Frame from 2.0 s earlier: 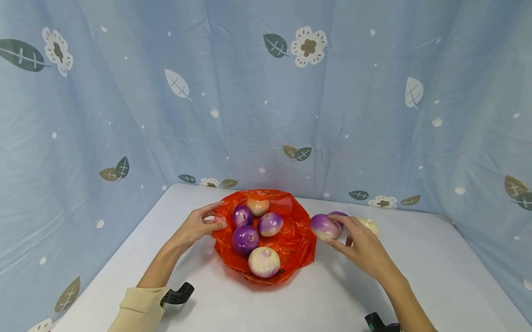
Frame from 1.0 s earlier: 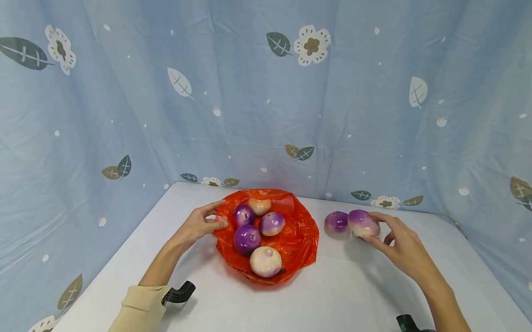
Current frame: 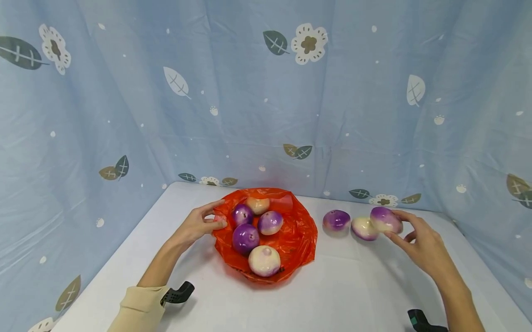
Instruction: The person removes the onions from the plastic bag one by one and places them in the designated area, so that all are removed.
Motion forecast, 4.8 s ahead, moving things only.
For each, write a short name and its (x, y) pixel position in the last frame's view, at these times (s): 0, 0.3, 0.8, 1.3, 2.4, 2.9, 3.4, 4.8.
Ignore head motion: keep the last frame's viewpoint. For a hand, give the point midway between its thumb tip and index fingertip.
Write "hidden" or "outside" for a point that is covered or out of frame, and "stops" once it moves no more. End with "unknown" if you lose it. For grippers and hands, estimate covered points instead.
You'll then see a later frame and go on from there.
purple and cream onion: (386, 220) (392, 222) (395, 227) (390, 230) (385, 233) stops
right hand: (392, 226) (397, 226) (399, 230) (395, 233) (389, 237) (391, 237) (391, 236) (377, 230)

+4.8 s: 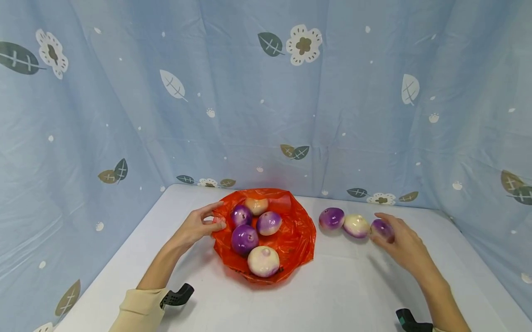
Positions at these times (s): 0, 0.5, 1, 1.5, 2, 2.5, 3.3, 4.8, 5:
right hand: (374, 228) (363, 230) (344, 232) (316, 225) (293, 226) (278, 227) (264, 222) (268, 230) (270, 231)

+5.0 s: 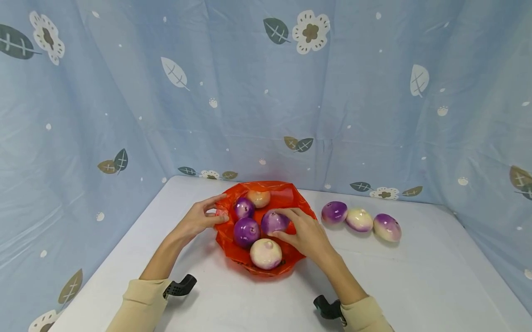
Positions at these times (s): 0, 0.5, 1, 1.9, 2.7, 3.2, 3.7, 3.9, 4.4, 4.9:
purple onion with pale underside: (275, 222) (290, 220) (313, 219) (364, 216) (393, 214) (413, 218) (418, 227) (419, 230) stops
right hand: (273, 225) (289, 225) (314, 222) (368, 222) (398, 217) (418, 220) (425, 228) stops

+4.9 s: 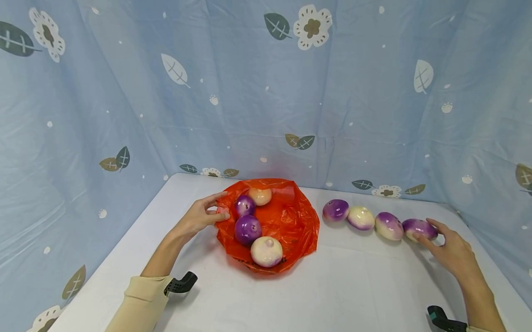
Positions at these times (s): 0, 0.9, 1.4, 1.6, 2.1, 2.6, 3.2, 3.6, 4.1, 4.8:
right hand: (427, 229) (428, 227) (423, 222) (419, 220) (407, 220) (394, 223) (375, 225) (359, 230) (327, 234) (292, 237)

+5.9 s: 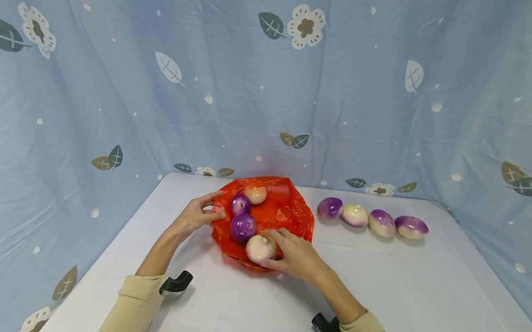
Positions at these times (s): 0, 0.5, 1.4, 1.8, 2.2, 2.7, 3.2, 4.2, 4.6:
large cream-white onion: (261, 249) (261, 249) (264, 249) (273, 243) (279, 239) (285, 235) (299, 235) (324, 233) (327, 233)
right hand: (258, 251) (259, 253) (262, 251) (270, 247) (278, 241) (283, 238) (299, 238) (323, 235) (327, 236)

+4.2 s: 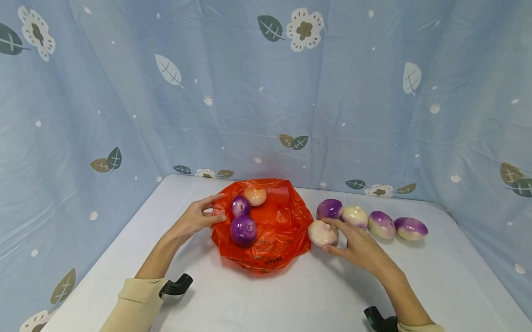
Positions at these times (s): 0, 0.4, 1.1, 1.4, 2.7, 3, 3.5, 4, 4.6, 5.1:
right hand: (322, 237) (327, 237) (330, 238) (330, 237) (332, 233) (331, 232) (327, 234) (314, 237) (300, 244) (290, 243)

